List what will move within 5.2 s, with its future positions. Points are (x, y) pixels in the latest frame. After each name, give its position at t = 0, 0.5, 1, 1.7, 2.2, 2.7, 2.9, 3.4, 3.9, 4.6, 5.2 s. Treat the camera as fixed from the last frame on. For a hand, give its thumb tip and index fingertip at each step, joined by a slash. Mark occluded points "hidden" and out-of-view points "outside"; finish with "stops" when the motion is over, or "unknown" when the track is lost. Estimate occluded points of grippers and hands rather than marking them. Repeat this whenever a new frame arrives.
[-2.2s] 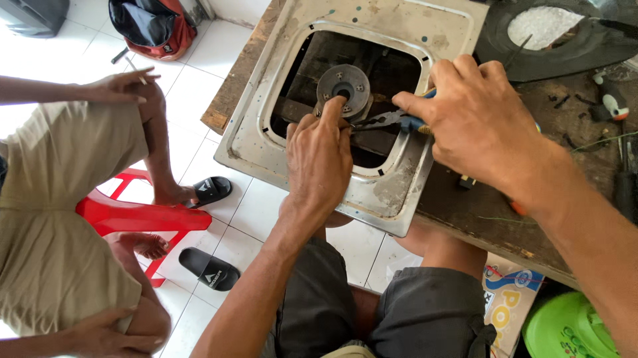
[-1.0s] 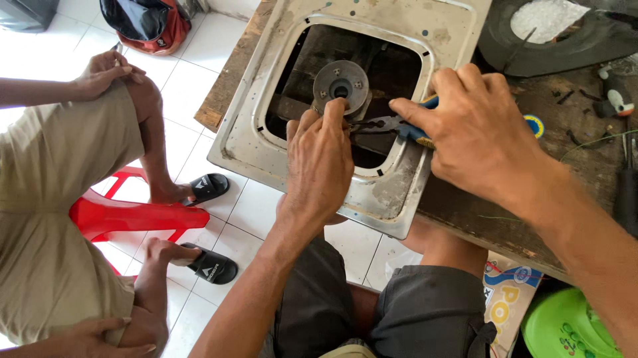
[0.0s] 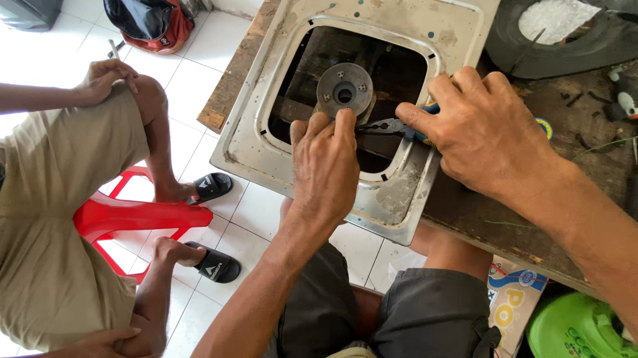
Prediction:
steel single-burner gas stove: (346, 102) (346, 102) (346, 102) (346, 102) (346, 102) (354, 108) (338, 112) (357, 115) (359, 105) (369, 124) (352, 93)
blue and yellow pliers: (409, 129) (485, 141) (583, 189) (571, 182) stops
left hand: (340, 135)/(350, 143) (349, 128)/(342, 115) (369, 112)/(363, 78) (368, 107)/(348, 74) (376, 109)/(355, 83) (278, 98)/(248, 78) (276, 109)/(251, 94) (255, 129)/(241, 117) (269, 40)/(226, 5) (244, 101)/(212, 94) (210, 109)/(205, 133)
right hand: (449, 122)/(412, 111) (521, 170)/(493, 100) (572, 215)/(610, 159) (538, 196)/(601, 154) (521, 203)/(577, 148) (386, 257)/(415, 218) (386, 247)/(432, 209) (471, 205)/(508, 189) (343, 225)/(353, 203) (393, 222)/(407, 204) (437, 151)/(443, 143)

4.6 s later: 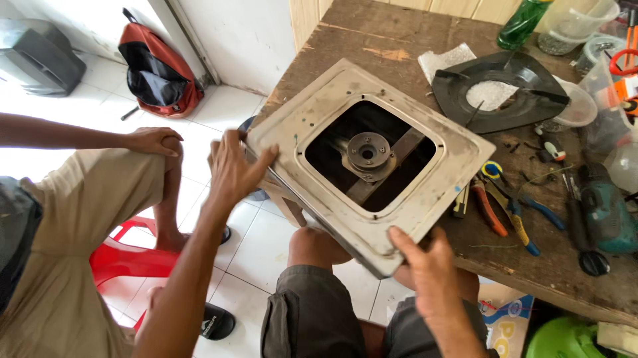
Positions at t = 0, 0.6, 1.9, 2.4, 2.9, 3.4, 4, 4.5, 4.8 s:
steel single-burner gas stove: (369, 162) (355, 142) (350, 132) (352, 140) (357, 148) (357, 148) (364, 148) (362, 149) (359, 151)
black pan support: (496, 92) (496, 92) (496, 92) (509, 93) (474, 71) (360, 121) (385, 115) (396, 107) (396, 107)
left hand: (273, 148)/(246, 145) (249, 153)/(241, 172) (299, 207)/(293, 231) (308, 220)/(321, 230) (326, 223)/(323, 230) (325, 160)/(302, 128) (334, 158)/(311, 132) (330, 202)/(302, 151) (354, 222)/(333, 178)
right hand: (392, 229)/(400, 221) (418, 183)/(421, 179) (461, 144)/(483, 132) (536, 109)/(535, 106) (528, 101)/(542, 101) (417, 124)/(431, 146) (405, 169)/(411, 150) (563, 252)/(572, 244) (588, 260)/(611, 265)

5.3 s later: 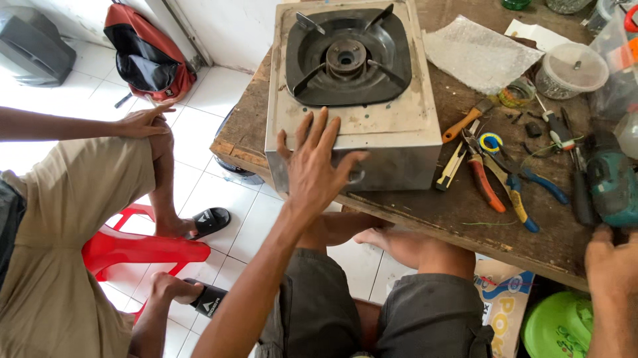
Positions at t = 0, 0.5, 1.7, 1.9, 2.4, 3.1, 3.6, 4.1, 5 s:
round black stove knob: (618, 235) hidden (373, 191) (356, 185) (351, 185) (347, 176) (348, 173) stops
left hand: (364, 156)/(338, 122) (347, 115)/(337, 90) (355, 112)/(346, 93) (356, 115)/(346, 94) (354, 112)/(344, 106) (354, 112)/(346, 103) (357, 116)/(349, 102) stops

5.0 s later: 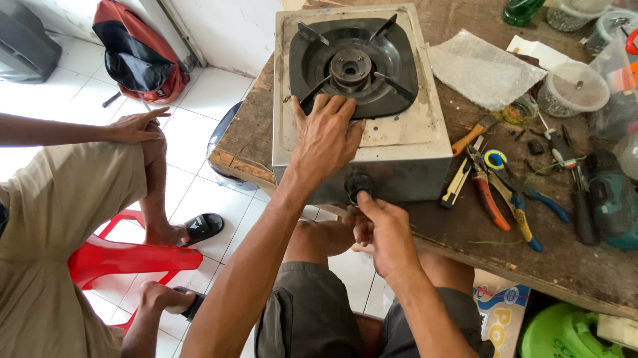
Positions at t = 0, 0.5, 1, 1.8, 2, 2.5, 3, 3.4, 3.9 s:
round black stove knob: (359, 188) (360, 190) (359, 188) (364, 194) (364, 209) (368, 221) (369, 213) (369, 213) (364, 225)
right hand: (357, 193)/(352, 211) (348, 195)/(374, 192) (353, 203)/(362, 183) (364, 206)/(361, 198) (353, 209)/(361, 190) (373, 208)/(363, 208) (361, 190)/(359, 195) (362, 189)/(362, 193) (362, 208)/(361, 207)

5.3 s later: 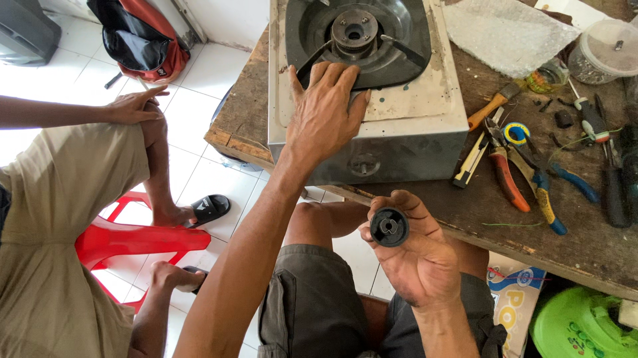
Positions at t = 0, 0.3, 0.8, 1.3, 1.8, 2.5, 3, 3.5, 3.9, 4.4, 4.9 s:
round black stove knob: (389, 227) (389, 229) (378, 245) (383, 234) (388, 230) (374, 185) (360, 166) stops
right hand: (398, 232)/(395, 197) (397, 234)/(393, 199) (393, 241)/(386, 226) (393, 233)/(396, 212) (398, 230)/(400, 204) (382, 189)/(390, 181) (359, 176)/(366, 171) (359, 180)/(372, 188) (359, 176)/(372, 189) (356, 175)/(373, 182) (363, 168)/(364, 196)

